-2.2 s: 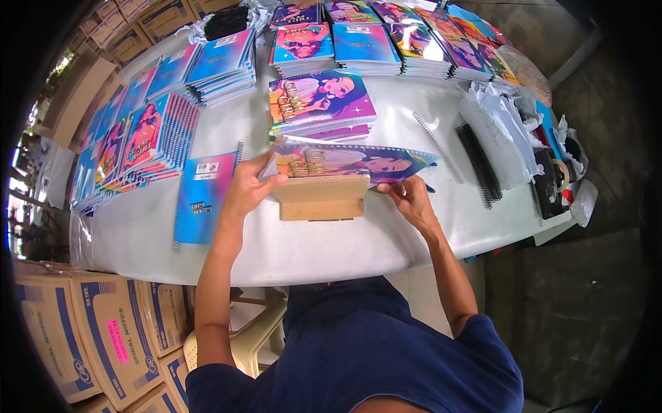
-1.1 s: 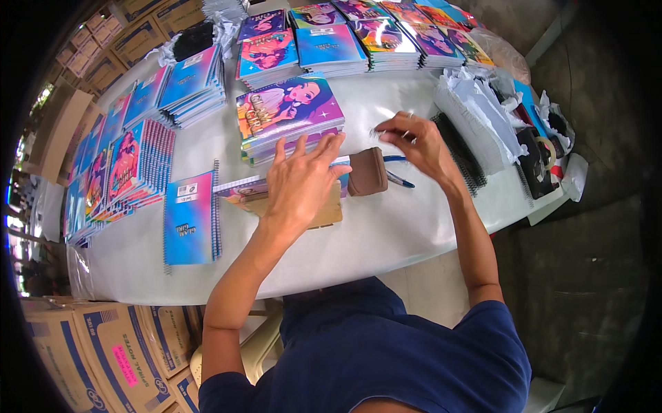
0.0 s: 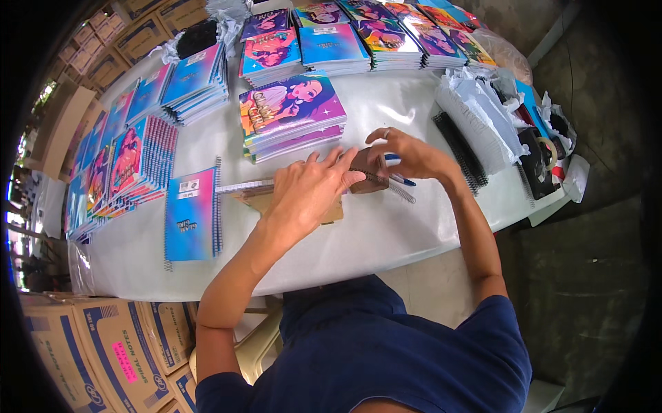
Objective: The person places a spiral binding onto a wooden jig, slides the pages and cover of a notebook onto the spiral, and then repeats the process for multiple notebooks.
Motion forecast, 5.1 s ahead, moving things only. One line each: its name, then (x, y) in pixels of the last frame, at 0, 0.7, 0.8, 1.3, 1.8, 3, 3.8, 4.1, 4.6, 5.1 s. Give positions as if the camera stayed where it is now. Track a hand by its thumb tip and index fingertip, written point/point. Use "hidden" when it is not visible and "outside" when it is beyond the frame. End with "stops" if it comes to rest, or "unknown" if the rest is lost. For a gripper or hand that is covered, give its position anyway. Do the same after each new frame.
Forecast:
black spiral coil: (381, 180) (376, 171) (371, 166) (353, 162) (348, 161) (301, 166) (284, 168) (286, 170) (284, 175) (295, 163)
brown leather pad: (368, 170) (349, 157) (347, 153) (336, 141) (323, 142) (252, 163) (212, 162) (217, 172) (208, 175) (242, 135)
left hand: (351, 185)/(355, 145) (345, 177)/(322, 104) (342, 176)/(317, 103) (325, 184)/(296, 109) (307, 181)/(278, 110) (252, 182)/(205, 147) (241, 179)/(191, 155) (241, 179)/(191, 157) (244, 184)/(201, 155) (235, 175)/(241, 154)
right hand: (379, 177)/(368, 155) (373, 153)/(363, 153) (378, 147)/(362, 151) (368, 139)/(354, 149) (354, 139)/(340, 149) (288, 136)/(294, 149) (261, 129)/(267, 152) (261, 148)/(276, 162) (245, 157)/(265, 166) (302, 121)/(302, 122)

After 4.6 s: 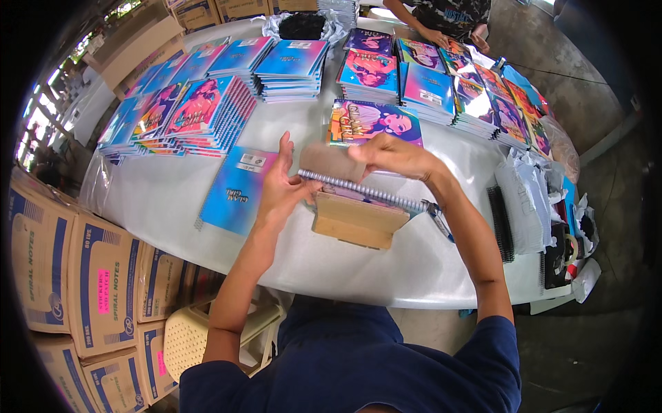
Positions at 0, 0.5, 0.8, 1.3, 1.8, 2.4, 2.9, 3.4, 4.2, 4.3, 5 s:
Glam Girl notebook: (361, 193) (364, 191) (323, 121) (350, 160) (344, 160) (342, 159) (270, 93) (245, 183) stops
Glam Girl notebook: (374, 123) (374, 123) (374, 123) (374, 123) (374, 123) (374, 123) (374, 123) (376, 128) (385, 123) (384, 130) (368, 195)
black spiral coil: (366, 191) (376, 185) (353, 86) (388, 182) (384, 177) (384, 176) (278, 94) (276, 187) hidden hidden (280, 188)
brown leather pad: (332, 163) (388, 148) (469, 197) (472, 204) stops
blue-handled pliers: (439, 218) (439, 218) (439, 218) (419, 249) (421, 258) (387, 224) (442, 194) (435, 222) stops
left hand: (321, 182)/(287, 136) (320, 170)/(328, 154) (280, 69)/(296, 57) (367, 208)/(374, 171) (365, 203)/(368, 169) (350, 203)/(368, 169) (264, 146)/(251, 103) (258, 233)/(260, 198) (335, 124)/(320, 99) (335, 126)/(326, 105) (325, 190)/(327, 166)
right hand: (346, 160)/(348, 175) (405, 153)/(396, 152) (457, 205)/(464, 192) (425, 227)/(429, 211) (416, 277)/(421, 249) (380, 232)/(388, 210) (440, 203)/(443, 194) (421, 141)/(429, 146) (432, 150)/(436, 151) (435, 160)/(438, 161) (407, 230)/(408, 206)

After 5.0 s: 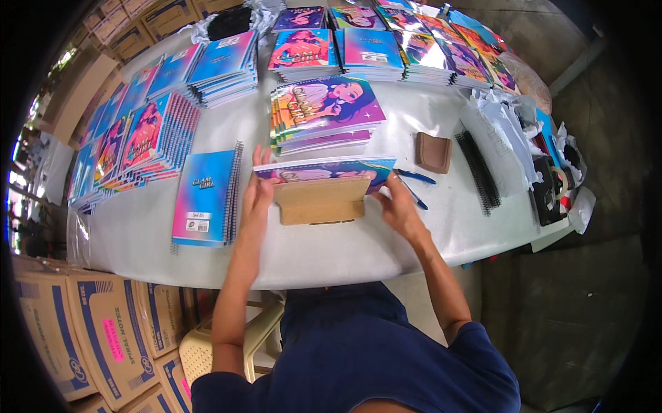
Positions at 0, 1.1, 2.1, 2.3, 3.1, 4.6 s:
black spiral coil: hidden (427, 153) (406, 174) (408, 171) (383, 166) (335, 160)
brown leather pad: (432, 153) hidden (432, 152) (420, 134) (369, 149) (307, 139)
left hand: (276, 180)/(275, 155) (373, 163)/(369, 126) (386, 185)/(386, 151) (377, 184)/(378, 128) (354, 175)/(339, 102) (285, 174)/(229, 127)
right hand: (378, 197)/(372, 172) (421, 153)/(412, 140) (437, 161)/(435, 145) (431, 148)/(418, 138) (391, 137)/(373, 143) (333, 109)/(319, 134)

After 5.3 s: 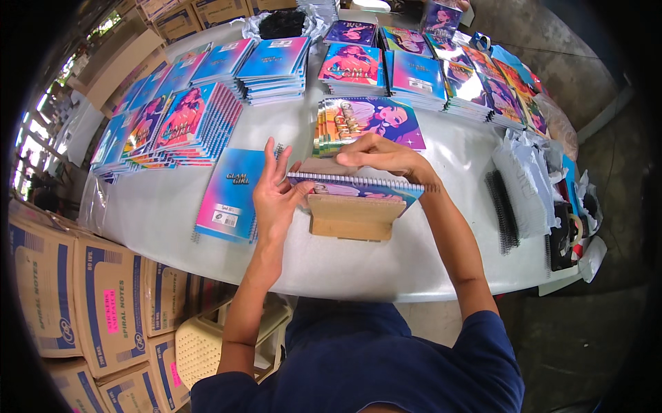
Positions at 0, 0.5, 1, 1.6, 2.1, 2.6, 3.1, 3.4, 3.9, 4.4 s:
Glam Girl notebook: (354, 189) (320, 131) (331, 166) (331, 168) (265, 136) (256, 153) (235, 196) (243, 196) (232, 192) (232, 192)
Glam Girl notebook: (368, 123) (368, 123) (368, 123) (368, 123) (368, 123) (368, 123) (368, 123) (371, 124) (381, 113) (387, 152)
black spiral coil: (362, 181) (338, 95) (365, 179) (366, 178) (263, 131) (250, 130) (263, 204) (272, 193) stops
brown leather pad: (326, 166) (473, 176) (485, 192) stops
blue-handled pliers: (437, 214) (437, 214) (412, 222) (375, 231) (445, 193) (440, 204) stops
left hand: (311, 181)/(272, 141) (268, 104)/(277, 77) (343, 208)/(357, 175) (334, 212)/(356, 173) (246, 167)/(232, 132) (180, 184)/(189, 140) (213, 183)/(216, 164) (222, 213)/(225, 193) (287, 164)/(258, 125) (333, 147)/(334, 141)
right hand: (343, 156)/(347, 169) (466, 180)/(471, 172) (407, 233)/(412, 210) (372, 247)/(371, 222) (438, 198)/(441, 183) (351, 189)/(362, 143) (275, 219)/(265, 212) (401, 120)/(420, 119) (420, 127)/(432, 129) (422, 180)/(432, 154)

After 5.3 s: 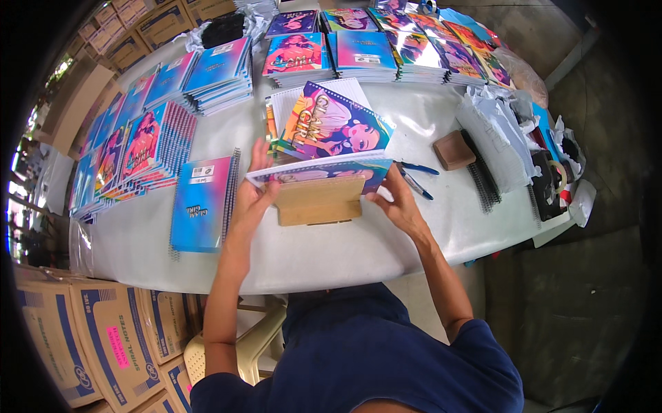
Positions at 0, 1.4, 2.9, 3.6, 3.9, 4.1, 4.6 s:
Glam Girl notebook: (321, 174) (312, 177) (308, 183) (307, 190) (307, 186) (306, 186) (315, 187)
black spiral coil: hidden (446, 167) (414, 165) (404, 214) (403, 198) (414, 207) (409, 193)
brown leather pad: (453, 151) (453, 151) (453, 151) (416, 148) (419, 147) (421, 143) (382, 170)
tan slotted binding jig: (320, 201) (320, 201) (320, 201) (325, 213) stops
left hand: (282, 178)/(268, 145) (204, 208)/(166, 186) (370, 170)/(375, 139) (381, 221)/(406, 178) (375, 214)/(400, 166) (370, 215)/(394, 164) (360, 200)/(361, 130)
right hand: (367, 194)/(370, 160) (445, 148)/(451, 145) (396, 166)/(392, 158) (414, 165)/(418, 142) (418, 167)/(418, 144) (419, 164)/(413, 145) (422, 167)/(396, 166)

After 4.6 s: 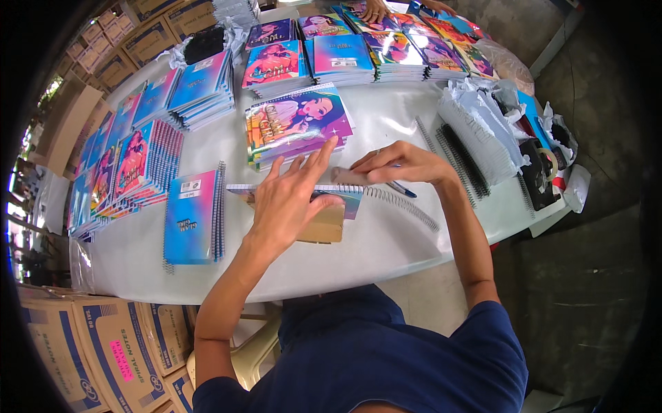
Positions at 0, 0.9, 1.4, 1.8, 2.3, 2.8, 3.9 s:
Glam Girl notebook: (294, 196) (306, 195) (304, 193) (305, 190) (305, 189) (288, 180) (274, 165)
black spiral coil: (385, 196) (340, 185) (333, 183) (315, 183) (303, 180) (290, 167) (313, 169)
brown leather pad: (352, 176) (309, 175) (293, 165) (266, 172) (256, 165) (371, 117) (391, 138)
blue-handled pliers: (399, 188) (399, 188) (399, 188) (399, 188) (399, 188) (399, 188) (319, 226)
left hand: (337, 206)/(331, 138) (306, 200)/(294, 137) (282, 192)/(255, 132) (264, 188)/(219, 143) (259, 186)/(215, 147) (228, 153)/(245, 136) (285, 199)/(290, 161)
right hand: (395, 169)/(370, 170) (346, 165)/(335, 170) (320, 164)/(321, 167) (304, 162)/(305, 168) (288, 149)/(290, 162) (381, 127)/(382, 121) (326, 230)/(318, 215)

